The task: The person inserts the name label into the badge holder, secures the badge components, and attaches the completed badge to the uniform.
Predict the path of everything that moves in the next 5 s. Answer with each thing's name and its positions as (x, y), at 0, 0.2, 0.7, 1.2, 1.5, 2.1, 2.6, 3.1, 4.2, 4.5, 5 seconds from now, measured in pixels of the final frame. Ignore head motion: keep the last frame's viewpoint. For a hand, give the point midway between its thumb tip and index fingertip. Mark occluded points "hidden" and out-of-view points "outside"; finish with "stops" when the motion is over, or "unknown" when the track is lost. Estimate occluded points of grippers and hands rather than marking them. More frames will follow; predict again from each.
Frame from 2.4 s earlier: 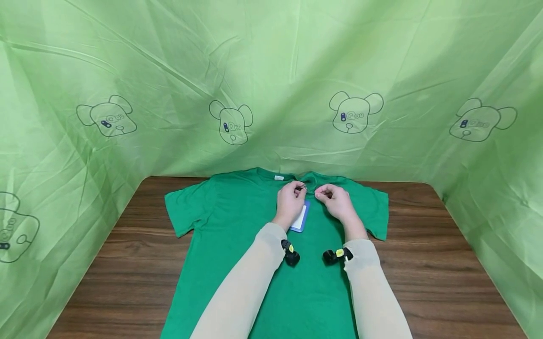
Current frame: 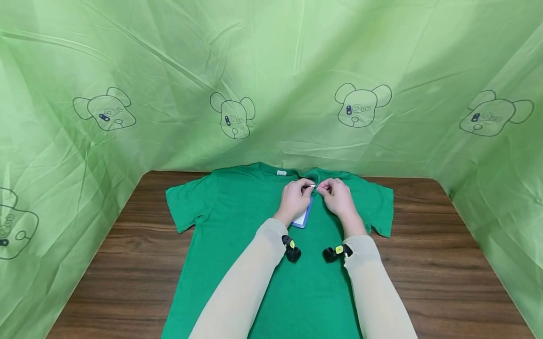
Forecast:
blue badge holder with name card and metal clip: (303, 213) (302, 213) (302, 215) (300, 216) (308, 221) (319, 223) stops

